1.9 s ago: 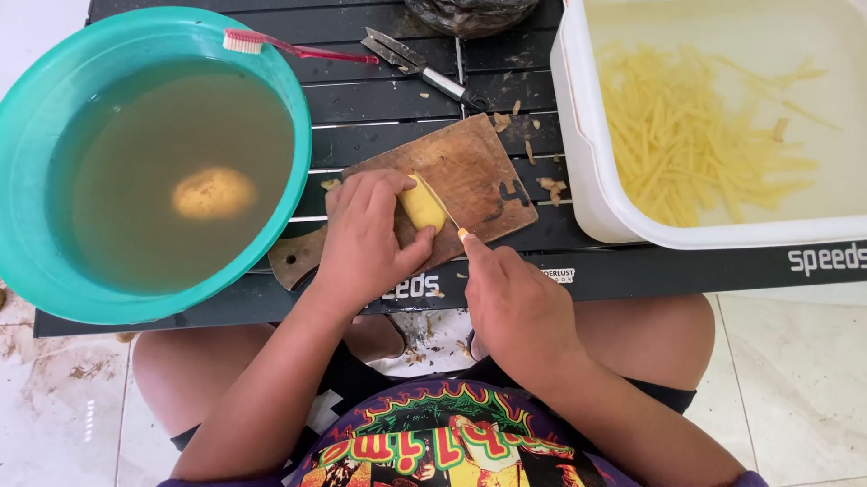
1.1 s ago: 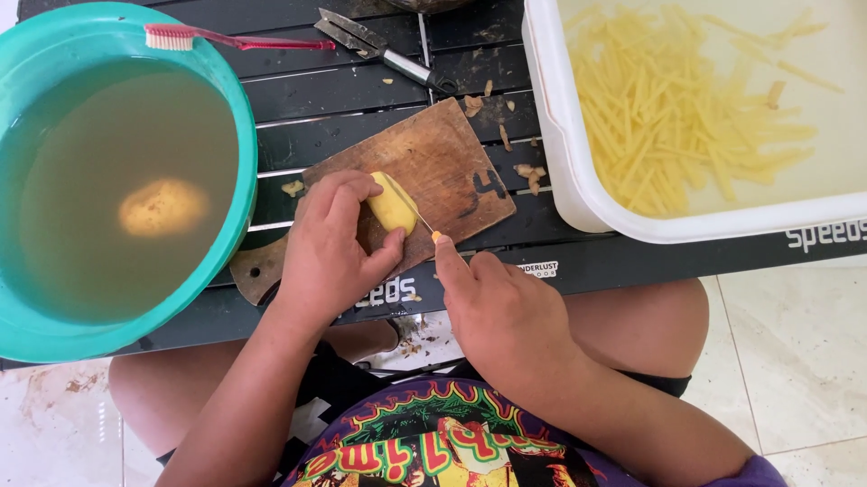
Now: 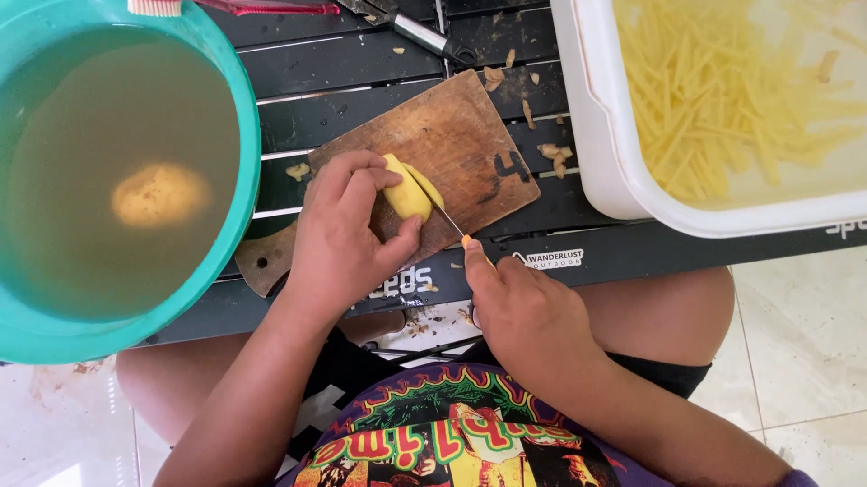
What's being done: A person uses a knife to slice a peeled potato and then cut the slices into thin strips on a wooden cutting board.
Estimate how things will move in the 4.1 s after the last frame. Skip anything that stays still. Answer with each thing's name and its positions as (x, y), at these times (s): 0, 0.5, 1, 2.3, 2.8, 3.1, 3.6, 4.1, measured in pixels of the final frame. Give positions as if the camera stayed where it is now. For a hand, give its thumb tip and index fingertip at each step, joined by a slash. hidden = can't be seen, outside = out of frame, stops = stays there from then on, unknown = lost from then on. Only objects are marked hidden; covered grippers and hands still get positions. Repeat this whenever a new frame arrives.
orange-handled paring knife: (457, 229) (447, 219) (449, 224) (448, 234) (446, 237) (445, 235) (434, 219) (437, 219)
left hand: (411, 219)/(392, 181) (415, 221)/(390, 161) (438, 227)/(421, 181) (411, 227)/(390, 182) (414, 225)/(390, 179) (413, 225)/(390, 181) stops
right hand: (483, 281)/(472, 245) (472, 273)/(464, 230) (475, 280)/(470, 241) (479, 290)/(462, 247) (479, 295)/(461, 253) (482, 294)/(461, 253) (461, 275)/(445, 233) (461, 275)/(446, 235)

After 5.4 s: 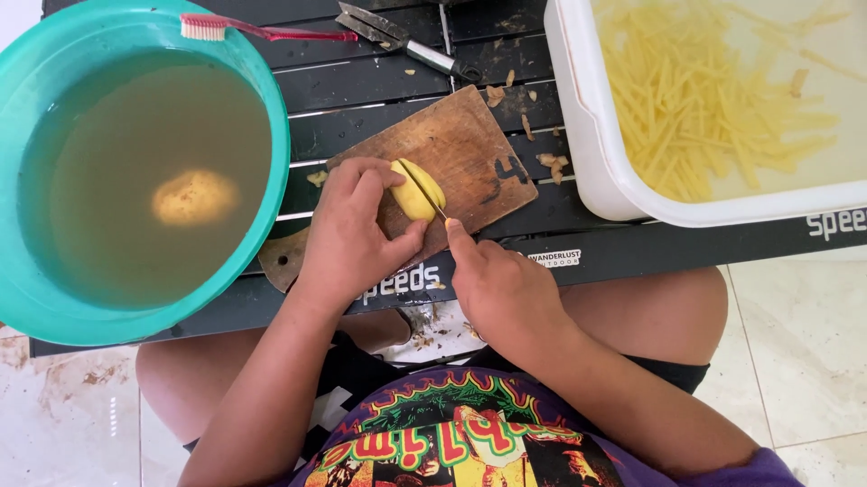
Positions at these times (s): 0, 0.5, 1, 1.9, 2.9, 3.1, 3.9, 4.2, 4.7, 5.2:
orange-handled paring knife: (442, 214) (447, 223) (445, 228) (438, 226) (436, 223) (437, 224) (444, 232) (449, 235) (438, 223) (445, 230)
right hand: (464, 262)/(454, 224) (471, 272)/(460, 234) (471, 282)/(459, 244) (464, 282)/(449, 244) (464, 276)/(443, 234) (461, 276)/(442, 234) (468, 289)/(455, 247) (475, 283)/(464, 244) (460, 271)/(446, 226) (471, 280)/(458, 234)

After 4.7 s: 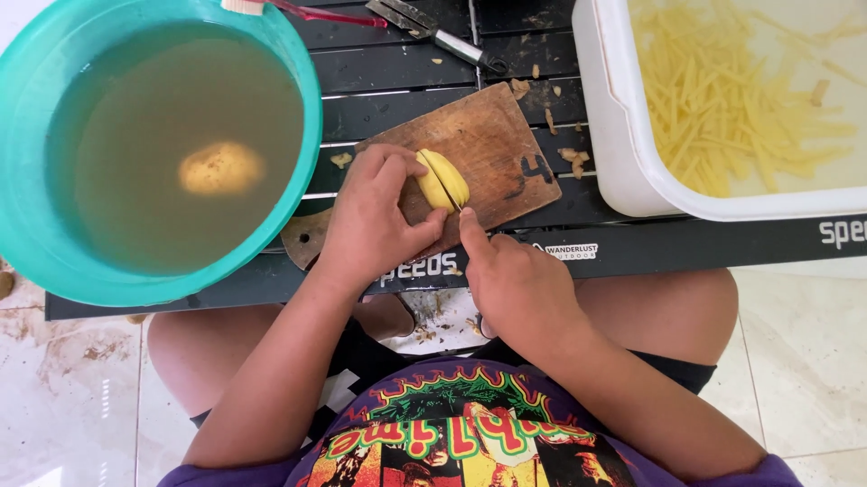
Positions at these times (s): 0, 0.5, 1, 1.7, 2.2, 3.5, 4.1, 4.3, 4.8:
orange-handled paring knife: (458, 208) (466, 215) (459, 218) (454, 215) (448, 214) (512, 287) (450, 231) (464, 222) (474, 218)
left hand: (440, 213)/(421, 177) (438, 207)/(418, 180) (439, 208)/(419, 179) (435, 207)/(419, 179) (437, 209)/(422, 173) (424, 205)/(431, 185) (388, 191)/(374, 148) (387, 191)/(377, 147) (396, 193)/(382, 147)
right hand: (477, 258)/(465, 212) (488, 266)/(479, 220) (481, 274)/(471, 230) (469, 278)/(459, 229) (463, 264)/(455, 214) (541, 343)/(535, 288) (479, 285)/(471, 250) (485, 273)/(483, 240) (496, 268)/(497, 235)

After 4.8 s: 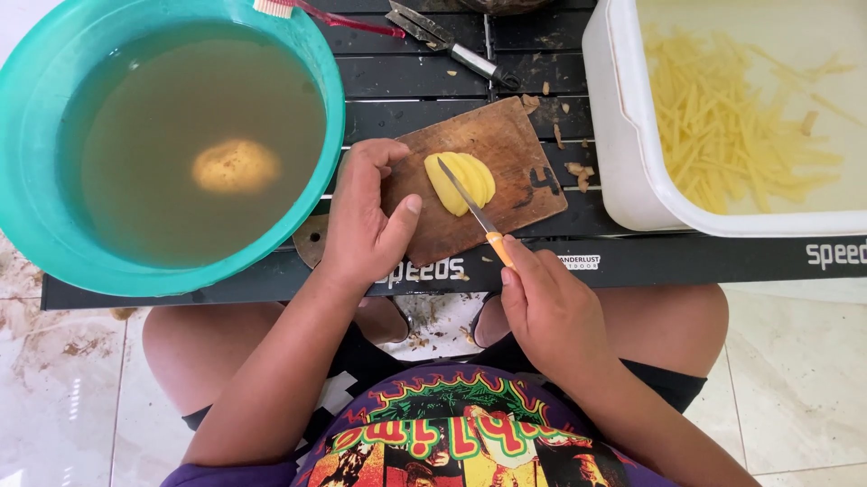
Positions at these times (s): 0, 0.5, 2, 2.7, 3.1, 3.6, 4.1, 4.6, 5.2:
orange-handled paring knife: (486, 226) (483, 228) (505, 213) (501, 231) (496, 244) (482, 240) (452, 235) (454, 241) (444, 234)
yellow potato end slice: hidden (433, 184) (424, 188) (423, 190) (407, 215) (409, 208) (420, 205) stops
left hand: (414, 197)/(404, 153) (415, 195)/(409, 154) (429, 198)/(421, 166) (435, 220)/(422, 145) (410, 232)/(409, 200) (408, 218)/(401, 201) (421, 223)/(410, 205) stops
right hand: (507, 275)/(507, 243) (504, 269)/(504, 239) (527, 255)/(529, 227) (532, 278)/(532, 248) (525, 284)/(525, 257) (508, 286)/(508, 253) (474, 287)/(469, 252) (475, 290)/(470, 254) (472, 297)/(461, 249)

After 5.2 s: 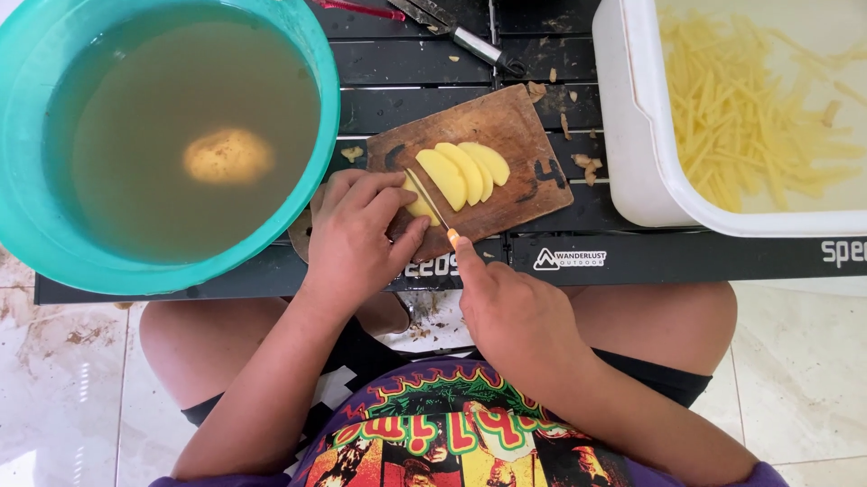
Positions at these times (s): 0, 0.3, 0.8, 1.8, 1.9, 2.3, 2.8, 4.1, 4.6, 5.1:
orange-handled paring knife: (446, 227) (443, 222) (482, 266) (453, 242) (451, 241) (436, 222) (451, 238) (472, 247) (446, 248) (437, 240)
right hand: (474, 292)/(463, 243) (468, 290)/(459, 237) (511, 327)/(510, 285) (479, 300)/(473, 259) (478, 299)/(470, 256) (460, 285)/(448, 239) (480, 306)/(467, 256) (503, 301)/(499, 260) (479, 303)/(465, 265) (467, 298)/(451, 258)

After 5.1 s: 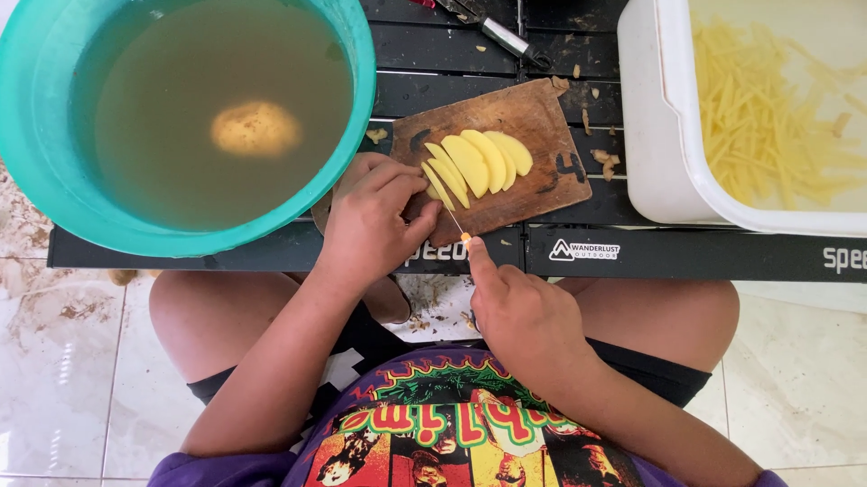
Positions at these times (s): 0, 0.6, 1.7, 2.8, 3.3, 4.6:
orange-handled paring knife: (458, 226) (467, 215) (487, 231) (574, 195) (556, 205) (473, 223)
small potato sliver: hidden (435, 194) (440, 203) (516, 140) stops
left hand: (433, 198)/(425, 189) (434, 196)/(429, 182) (419, 201)/(429, 202) (508, 147)/(512, 138) (429, 183)/(436, 164) (429, 200)/(430, 191)
right hand: (483, 284)/(471, 244) (485, 267)/(489, 222) (507, 279)/(510, 238) (590, 246)/(602, 207) (573, 253)/(585, 213) (502, 273)/(487, 229)

